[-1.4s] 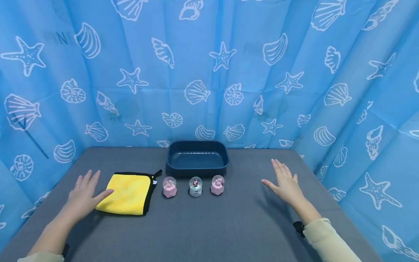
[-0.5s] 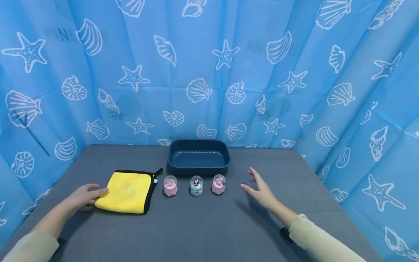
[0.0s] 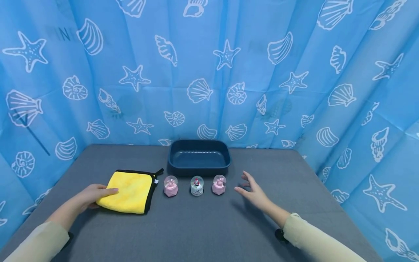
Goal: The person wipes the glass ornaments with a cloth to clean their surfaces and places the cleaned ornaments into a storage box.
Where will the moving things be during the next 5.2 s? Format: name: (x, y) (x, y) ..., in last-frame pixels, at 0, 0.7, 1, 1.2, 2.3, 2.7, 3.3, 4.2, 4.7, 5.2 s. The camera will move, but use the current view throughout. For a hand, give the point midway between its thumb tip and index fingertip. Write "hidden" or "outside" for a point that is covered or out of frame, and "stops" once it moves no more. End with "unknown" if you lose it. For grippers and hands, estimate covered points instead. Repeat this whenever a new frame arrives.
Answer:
yellow cloth with black trim: (128, 191) (128, 189) (124, 187) (122, 186) (125, 179) (125, 179) (129, 175) (151, 164) (169, 164) (176, 164)
snow globe with pink base: (219, 185) (219, 185) (219, 185) (219, 185) (217, 187) (221, 184) (225, 167) (216, 163) (206, 164) (197, 165)
left hand: (117, 191) (119, 185) (117, 182) (116, 181) (120, 174) (120, 174) (126, 167) (150, 157) (169, 156) (178, 156)
right hand: (244, 180) (231, 183) (227, 184) (224, 185) (222, 188) (226, 187) (230, 168) (223, 162) (212, 163) (204, 164)

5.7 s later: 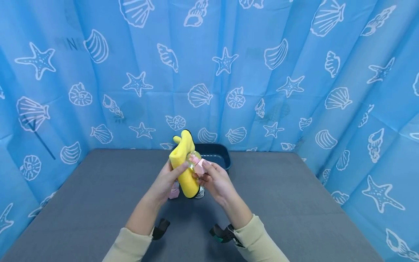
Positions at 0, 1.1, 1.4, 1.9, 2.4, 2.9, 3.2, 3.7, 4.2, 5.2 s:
yellow cloth with black trim: (185, 164) (181, 178) (187, 176) (188, 175) (186, 178) (186, 177) (188, 176) (183, 176) (188, 174) (187, 177)
snow globe with pink base: (197, 163) (195, 171) (201, 167) (199, 170) (194, 175) (198, 167) (199, 171) (196, 171) (198, 172) (199, 174)
left hand: (189, 155) (174, 157) (182, 156) (187, 156) (186, 160) (185, 157) (189, 158) (182, 159) (189, 158) (190, 159)
right hand: (204, 163) (201, 170) (206, 165) (201, 166) (196, 172) (203, 166) (199, 171) (200, 169) (202, 168) (204, 171)

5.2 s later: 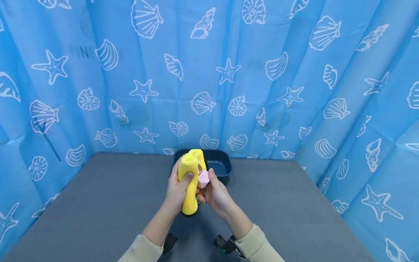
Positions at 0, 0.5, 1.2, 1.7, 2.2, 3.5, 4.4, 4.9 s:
left hand: (193, 163) (183, 159) (188, 161) (190, 163) (189, 165) (184, 163) (187, 163) (189, 162)
right hand: (207, 174) (208, 171) (204, 171) (207, 172) (204, 170) (210, 169) (208, 166) (210, 163)

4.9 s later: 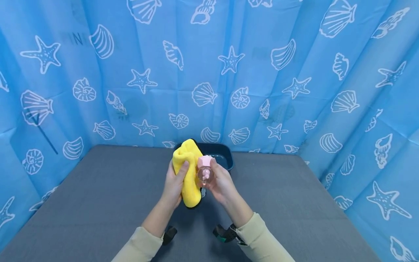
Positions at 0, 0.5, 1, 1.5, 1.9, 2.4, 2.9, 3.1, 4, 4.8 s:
snow globe with pink base: (205, 170) (202, 174) (198, 177) (203, 171) (201, 179) (199, 174) (203, 173) (201, 174) (204, 168) (201, 173)
right hand: (211, 159) (207, 171) (200, 171) (206, 164) (201, 168) (203, 170) (203, 166) (201, 167) (208, 167) (202, 171)

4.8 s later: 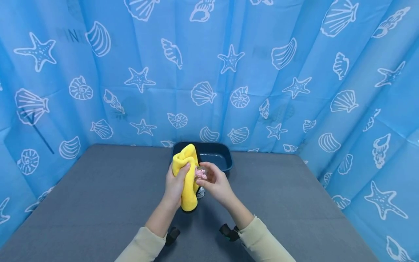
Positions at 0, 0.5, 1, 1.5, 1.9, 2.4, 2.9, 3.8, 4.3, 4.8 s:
right hand: (201, 171) (208, 170) (205, 166) (204, 170) (205, 172) (204, 170) (204, 168) (207, 168) stops

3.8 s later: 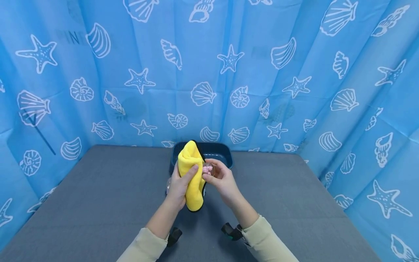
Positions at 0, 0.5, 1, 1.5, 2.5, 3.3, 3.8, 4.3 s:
snow globe with pink base: (208, 170) (206, 173) (203, 172) (206, 168) (204, 174) (210, 176) stops
right hand: (208, 168) (209, 165) (208, 167) (210, 165) (209, 169) (216, 170) (217, 171) (218, 173)

